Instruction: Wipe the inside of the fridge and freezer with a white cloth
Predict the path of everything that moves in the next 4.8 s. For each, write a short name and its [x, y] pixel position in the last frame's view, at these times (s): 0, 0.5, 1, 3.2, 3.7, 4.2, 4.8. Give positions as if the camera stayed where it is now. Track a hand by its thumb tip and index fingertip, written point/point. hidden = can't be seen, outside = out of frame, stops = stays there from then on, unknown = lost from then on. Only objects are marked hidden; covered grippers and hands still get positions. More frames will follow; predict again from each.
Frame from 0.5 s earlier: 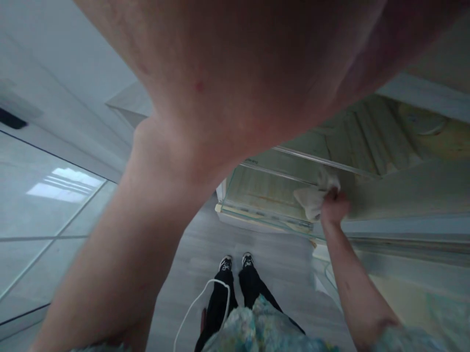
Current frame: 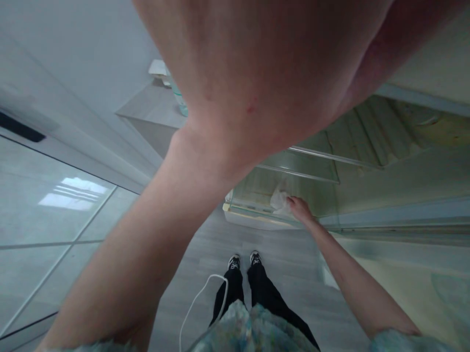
white cloth: [280, 201] [268, 201] [256, 201] [285, 216] [238, 187] [249, 186] hidden

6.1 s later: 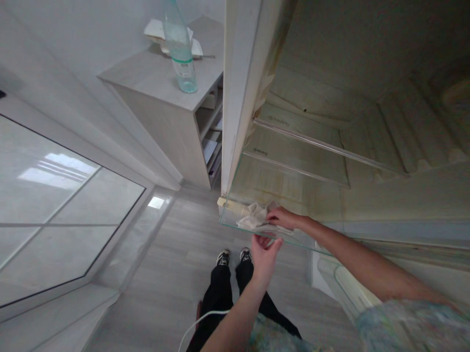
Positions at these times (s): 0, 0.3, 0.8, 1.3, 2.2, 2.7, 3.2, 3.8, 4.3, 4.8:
white cloth: [255, 216] [279, 183] [271, 224] [293, 193] [303, 216] [276, 214] [243, 213] [291, 230] [326, 250] [324, 250]
clear glass shelf without trim: [283, 205] [282, 205] [280, 208] [280, 208] [280, 205] [281, 204] [280, 203] [279, 208] [284, 186] [287, 162]
left hand: [281, 238]/[266, 231] [280, 239]/[266, 233] [281, 239]/[266, 233] [281, 238]/[267, 234] [281, 239]/[267, 234] [278, 236]/[265, 230] [278, 237]/[264, 231] [281, 239]/[267, 233] [285, 207]/[271, 209] [286, 185]/[274, 173]
right hand: [269, 221]/[268, 223] [290, 183]/[285, 179] [283, 225]/[285, 226] [296, 187]/[297, 185] [306, 214]/[306, 216] unknown

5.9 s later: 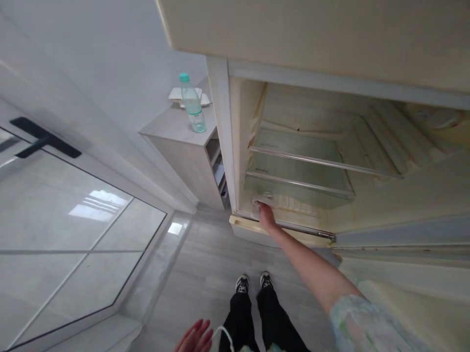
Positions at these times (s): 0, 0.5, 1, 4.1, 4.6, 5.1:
white cloth: [261, 202] [250, 172] [257, 201] hidden hidden hidden
right hand: [259, 208]/[253, 202] [243, 186]/[239, 173] [283, 180]/[267, 167] unknown

